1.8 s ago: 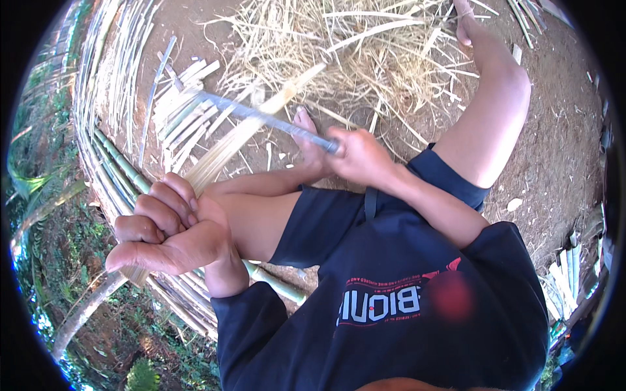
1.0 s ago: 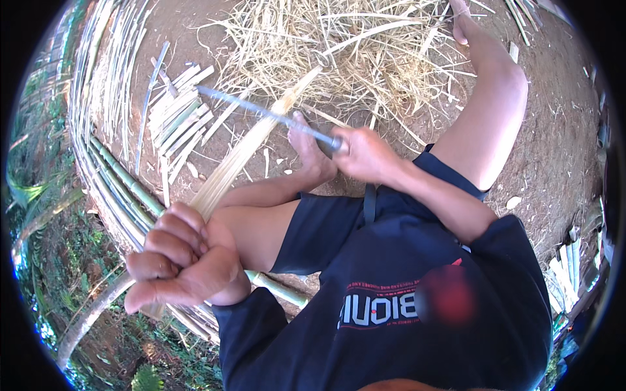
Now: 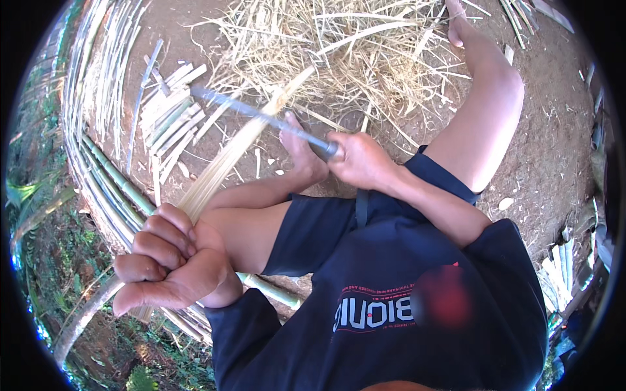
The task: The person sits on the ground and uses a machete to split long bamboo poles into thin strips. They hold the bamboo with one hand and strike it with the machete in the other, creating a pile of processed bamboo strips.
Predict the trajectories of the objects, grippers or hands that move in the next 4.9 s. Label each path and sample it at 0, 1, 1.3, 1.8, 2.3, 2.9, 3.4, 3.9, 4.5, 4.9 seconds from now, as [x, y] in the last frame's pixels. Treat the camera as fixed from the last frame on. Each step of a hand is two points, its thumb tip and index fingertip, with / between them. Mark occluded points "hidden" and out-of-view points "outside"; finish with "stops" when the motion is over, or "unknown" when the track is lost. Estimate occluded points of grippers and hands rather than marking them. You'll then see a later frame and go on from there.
machete with wooden handle: [279, 123] [269, 117] [291, 93] [296, 104] [334, 80] [290, 96] [254, 131] [287, 101] [270, 139] [259, 126]
flat bamboo strip: [233, 152] [211, 149] [210, 138] [213, 131] [208, 124] [198, 134] [205, 145] [204, 136] [206, 135] [202, 131]
left hand: [116, 311]/[155, 270] [88, 281]/[136, 255] [79, 263]/[124, 242] [70, 249]/[117, 245] [63, 219]/[103, 220] [76, 251]/[102, 220] [86, 257]/[124, 241] [79, 248]/[117, 226] [78, 254]/[116, 228] [75, 238]/[107, 215]
right hand: [334, 155]/[336, 149] [326, 138]/[324, 139] [334, 120]/[333, 122] [344, 123]/[342, 122] [358, 104]/[361, 105] [321, 130]/[323, 127] [312, 152]/[300, 138] [334, 126]/[330, 123] [329, 150]/[328, 144] [318, 148]/[314, 140]

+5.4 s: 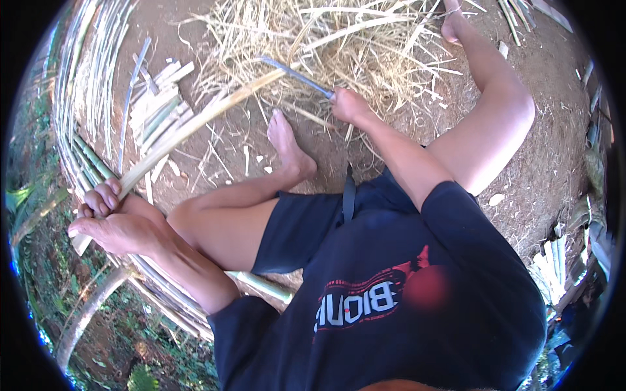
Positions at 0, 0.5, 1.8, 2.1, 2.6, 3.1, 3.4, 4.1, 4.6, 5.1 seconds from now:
machete with wooden handle: [307, 81] [308, 78] [298, 84] [305, 84] [315, 80] [280, 92] [276, 92] [295, 86] [282, 95] [316, 81]
left hand: [66, 237]/[93, 215] [68, 231]/[90, 210] [71, 250]/[87, 212] [72, 247]/[88, 214] [76, 256]/[98, 222] [73, 255]/[102, 230] [70, 246]/[101, 227] [68, 246]/[97, 229] [69, 245]/[95, 225] [78, 246]/[94, 228]
right hand: [329, 105]/[332, 104] [333, 108]/[333, 108] [325, 111]/[325, 109] [326, 111]/[325, 111] [335, 108]/[339, 113] [312, 117]/[314, 118] [313, 116]/[311, 115] [324, 109]/[325, 111] [320, 121]/[319, 121] [338, 107]/[341, 106]

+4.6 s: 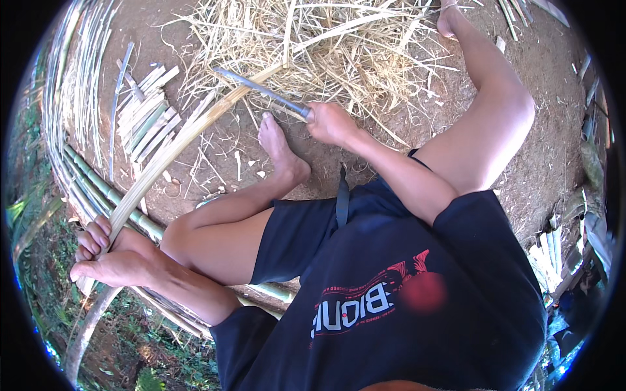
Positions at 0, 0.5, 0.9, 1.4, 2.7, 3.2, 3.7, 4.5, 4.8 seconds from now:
machete with wooden handle: [274, 96] [310, 80] [290, 92] [294, 99] [281, 95] [293, 89] [278, 97] [305, 87] [257, 108]
flat bamboo strip: [176, 147] [170, 152] [148, 179] [139, 199] [150, 165] [153, 159] [154, 157] [161, 148] [163, 148]
left hand: [68, 278]/[90, 255] [75, 274]/[89, 254] [86, 291]/[89, 268] [91, 308]/[95, 273] [76, 297]/[80, 258] [73, 296]/[78, 255] [76, 298]/[77, 255] [72, 285]/[81, 249] [76, 282]/[84, 244]
right hand: [314, 122]/[313, 123] [333, 107]/[336, 105] [305, 125]/[313, 124] [318, 128]/[328, 127] [310, 118]/[314, 118] [316, 120]/[319, 122] [311, 122]/[313, 126] [326, 114]/[328, 115] [301, 132]/[300, 131]

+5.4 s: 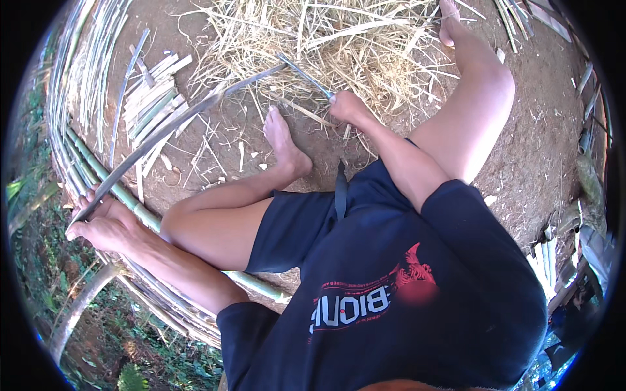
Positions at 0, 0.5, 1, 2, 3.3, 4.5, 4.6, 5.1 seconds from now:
machete with wooden handle: [313, 81] [294, 85] [268, 95] [317, 81] [292, 75] [306, 93] [312, 97] [320, 74]
flat bamboo strip: [171, 126] [165, 120] [160, 129] [154, 129] [313, 67] [123, 67] [105, 69] [134, 67]
left hand: [70, 238]/[80, 204] [66, 224]/[76, 206] [66, 214]/[75, 203] [68, 218]/[75, 200] [300, 170]/[327, 147] unknown
right hand: [327, 108]/[327, 112] [307, 118]/[310, 115] [298, 123]/[301, 127] [330, 108]/[335, 108] [306, 91]/[300, 102] [305, 111]/[312, 116] [324, 121]/[327, 129] [346, 181]/[350, 155]

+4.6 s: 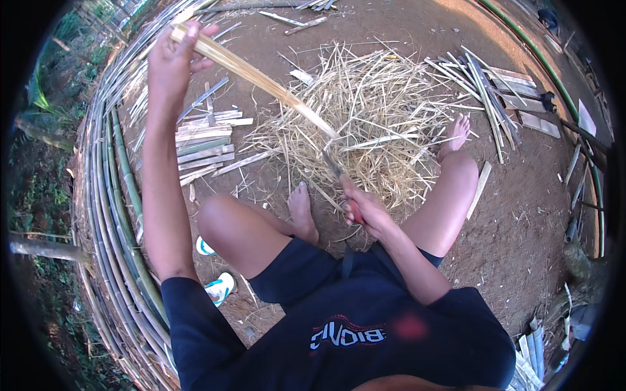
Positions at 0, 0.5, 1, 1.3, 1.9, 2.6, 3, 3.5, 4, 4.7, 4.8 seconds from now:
machete with wooden handle: [339, 174] [352, 153] [306, 156] [276, 186] [310, 173] [317, 178] [294, 188] [313, 175] [301, 196] [300, 194] [308, 178]
flat bamboo strip: [258, 79] [272, 92] [276, 143] [281, 169] [288, 176] [288, 177] [288, 182] [294, 188] [285, 191] [281, 191] [279, 188]
left hand: [194, 27]/[201, 25] [224, 53]/[224, 38] [223, 141]/[212, 128] [239, 193]/[219, 179] [250, 207]/[226, 197] [249, 210]/[226, 202] [256, 220]/[230, 212] [268, 228]/[240, 225] [261, 232]/[234, 230] [250, 227]/[227, 229] [246, 224]/[225, 227]
right hand: [343, 192]/[342, 200] [351, 228]/[357, 213] [318, 216]/[321, 203] [313, 224]/[318, 217] [332, 209]/[338, 209] [340, 209]/[344, 209] [334, 213]/[335, 211] [344, 203]/[345, 204] [344, 216]/[345, 214] [341, 207]/[343, 203] [342, 203]/[345, 200]

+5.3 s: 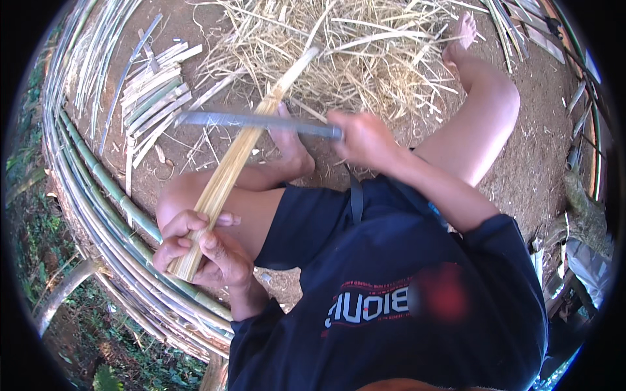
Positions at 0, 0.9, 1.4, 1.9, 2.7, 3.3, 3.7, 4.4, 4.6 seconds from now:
machete with wooden handle: [279, 123] [298, 77] [338, 60] [337, 69] [326, 80] [286, 109] [319, 90] [255, 109] [285, 87]
flat bamboo strip: [240, 152] [229, 125] [230, 112] [219, 123] [193, 144] [196, 129] [193, 107] [174, 102] [184, 95]
left hand: [205, 240]/[176, 240] [157, 229]/[148, 226] [148, 223]/[140, 218] [134, 230]/[127, 213] [101, 238]/[99, 223] [90, 226]/[94, 211] [64, 191]/[74, 184] [60, 158]/[66, 169] [57, 152]/[62, 166]
right hand: [341, 130]/[341, 125] [342, 96]/[341, 97] [365, 79]/[365, 81] [362, 89]/[366, 91] [338, 109]/[344, 106] [330, 127]/[328, 124] [339, 119]/[337, 119] [308, 129]/[302, 124] [319, 117]/[314, 112]

